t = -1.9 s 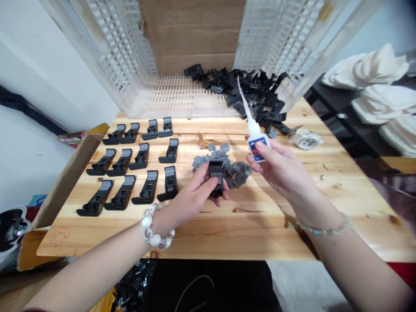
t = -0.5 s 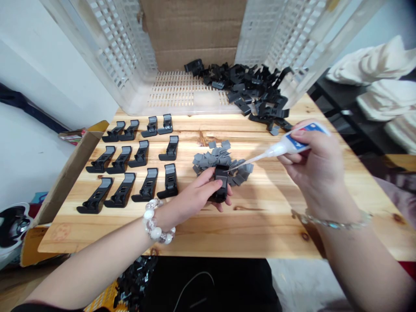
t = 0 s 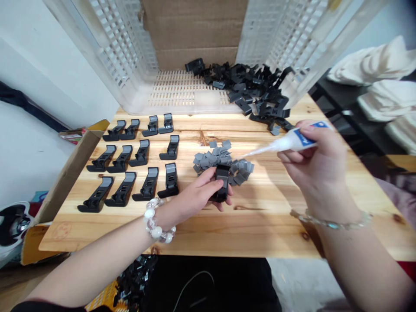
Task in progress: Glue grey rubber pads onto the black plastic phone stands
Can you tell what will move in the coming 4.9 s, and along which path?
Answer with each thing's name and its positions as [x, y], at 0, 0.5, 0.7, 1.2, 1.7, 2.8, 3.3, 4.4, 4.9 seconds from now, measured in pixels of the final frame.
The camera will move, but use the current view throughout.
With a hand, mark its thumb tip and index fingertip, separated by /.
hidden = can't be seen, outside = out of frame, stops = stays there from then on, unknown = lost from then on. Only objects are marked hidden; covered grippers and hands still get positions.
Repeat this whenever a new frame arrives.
white glue bottle with blue label: [300, 139] [309, 136] [330, 109] [312, 85] [293, 105] [284, 112] [280, 114] [301, 104] [285, 119]
black plastic phone stand: [222, 183] [223, 188] [223, 189] [221, 187] [222, 189] [223, 191] [223, 191] [220, 184] [217, 182]
right hand: [297, 133]/[311, 138] [314, 121]/[330, 110] [363, 66]/[354, 82] [344, 16]/[342, 62] [339, 12]/[327, 70] [312, 24]/[310, 91] [295, 31]/[306, 94] [339, 19]/[344, 73] [300, 101]/[299, 99]

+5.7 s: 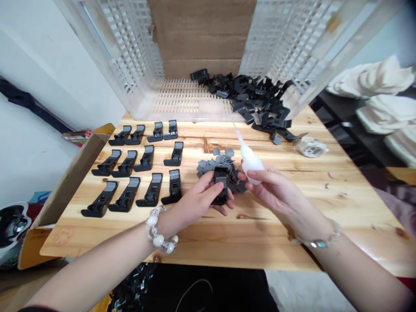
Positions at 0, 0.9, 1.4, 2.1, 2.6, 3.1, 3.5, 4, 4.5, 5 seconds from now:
white glue bottle with blue label: [252, 165] [252, 179] [257, 176] [252, 183] [250, 186] [257, 171] stops
black plastic phone stand: [220, 185] [224, 189] [226, 193] [225, 194] [224, 194] [222, 197] [221, 198] [219, 199] stops
left hand: [228, 182]/[228, 183] [233, 188]/[230, 184] [234, 189]/[233, 188] [234, 190]/[233, 188] [230, 184]/[228, 189] [229, 185]/[229, 191] [230, 184]/[229, 190] [226, 183]/[228, 187] stops
right hand: [247, 171]/[246, 165] [230, 185]/[235, 184] [233, 181]/[237, 179] [233, 184]/[236, 182] [230, 185]/[236, 183] [233, 179]/[237, 180] [232, 178]/[237, 181] [233, 177]/[238, 178] stops

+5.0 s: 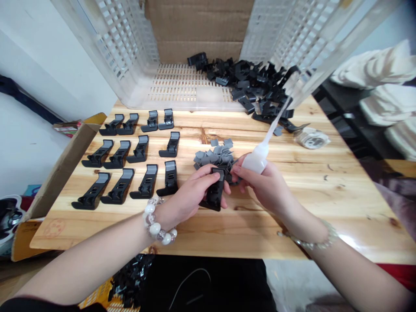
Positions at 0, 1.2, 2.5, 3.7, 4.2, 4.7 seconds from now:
white glue bottle with blue label: [256, 159] [255, 159] [253, 160] [245, 172] [251, 162] [260, 158]
black plastic phone stand: [214, 190] [214, 188] [214, 189] [216, 176] [223, 166] [230, 163]
black phone stand with grey pad: [171, 145] [171, 145] [171, 145] [171, 145] [157, 146] [145, 147]
left hand: [222, 174]/[224, 178] [222, 173]/[222, 179] [223, 174]/[223, 179] [215, 161]/[217, 163] [202, 153]/[198, 134] [152, 154]/[156, 152]
right hand: [232, 167]/[236, 167] [233, 165]/[236, 165] [231, 165]/[235, 168] [222, 187]/[231, 180] [227, 176]/[236, 175] [235, 171]/[242, 169]

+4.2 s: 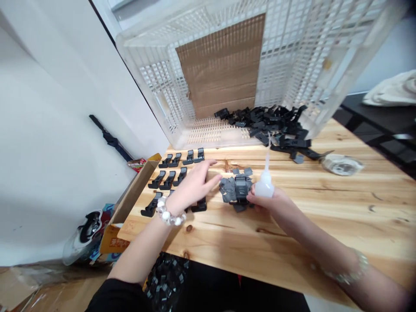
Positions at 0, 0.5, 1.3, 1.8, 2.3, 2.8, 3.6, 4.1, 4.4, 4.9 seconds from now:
black phone stand with grey pad: [181, 177] [178, 176] [174, 175] [164, 178] [133, 201] [134, 202] [129, 203] [126, 204] [126, 204] [128, 263]
black phone stand with grey pad: [193, 174] [185, 174] [182, 174] [173, 178] [141, 191] [144, 189] [142, 189] [140, 189] [141, 189] [137, 251]
left hand: [223, 178]/[221, 164] [190, 179]/[192, 178] [183, 178]/[175, 171] [171, 180]/[164, 178] [142, 186]/[145, 189] [136, 196]/[140, 195] unknown
right hand: [244, 196]/[254, 197] [249, 191]/[258, 192] [249, 190]/[258, 191] [250, 190]/[258, 190] [248, 191]/[257, 190] stops

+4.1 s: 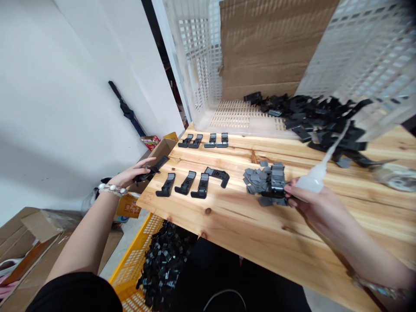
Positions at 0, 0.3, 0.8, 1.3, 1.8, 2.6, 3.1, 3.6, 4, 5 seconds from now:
white glue bottle with blue label: [312, 181] [313, 180] [312, 180] [315, 180] [322, 179] [331, 178] [329, 179] [331, 177] [330, 178] [326, 180]
black plastic phone stand: [278, 181] [278, 180] [277, 180] [279, 179] [285, 178] [291, 175] [290, 176] [294, 174] [292, 175] [287, 177]
black phone stand with grey pad: [211, 140] [211, 140] [211, 140] [211, 140] [216, 141] [205, 150] [201, 156] hidden hidden hidden
black phone stand with grey pad: [224, 140] [224, 140] [224, 140] [224, 140] [224, 140] [209, 136] [204, 143] [208, 148] [186, 144] hidden
black phone stand with grey pad: [146, 176] [145, 176] [142, 229] hidden hidden hidden hidden hidden hidden hidden
black phone stand with grey pad: [159, 165] [159, 164] [151, 221] hidden hidden hidden hidden hidden hidden hidden
left hand: [152, 170]/[156, 159] [154, 172]/[155, 168] [151, 221]/[149, 221] [150, 168]/[148, 167] [221, 135]/[206, 131] [210, 143]/[211, 133] [210, 150]/[204, 139] [208, 155]/[210, 145] [184, 150]/[190, 137] [162, 188]/[158, 173]
right hand: [282, 187]/[292, 186] [284, 187]/[291, 186] [282, 188]/[291, 186] [286, 186]/[294, 187] [291, 184]/[301, 188] [297, 181]/[307, 186] [295, 182]/[304, 186] [299, 180]/[308, 184] [297, 181]/[307, 185] [294, 184]/[304, 190]

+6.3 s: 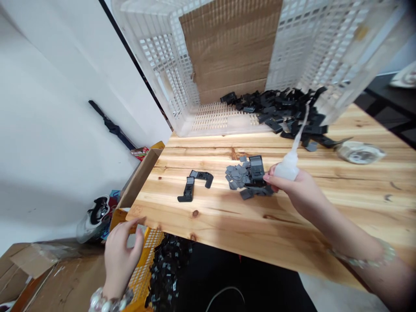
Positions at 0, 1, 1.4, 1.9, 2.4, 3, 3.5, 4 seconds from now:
black plastic phone stand: [257, 171] [262, 166] [260, 167] [262, 166] [258, 169] [199, 146] [196, 144] hidden
black phone stand with grey pad: [188, 190] [172, 146] stops
black phone stand with grey pad: [203, 177] [203, 177] [204, 168] [184, 142] stops
left hand: [142, 229]/[141, 222] [174, 150]/[172, 144] [207, 171]/[206, 168] [194, 148]/[193, 143] [254, 180]/[252, 183] [199, 148]/[199, 148] [197, 148]/[195, 145] [207, 149]/[205, 142]

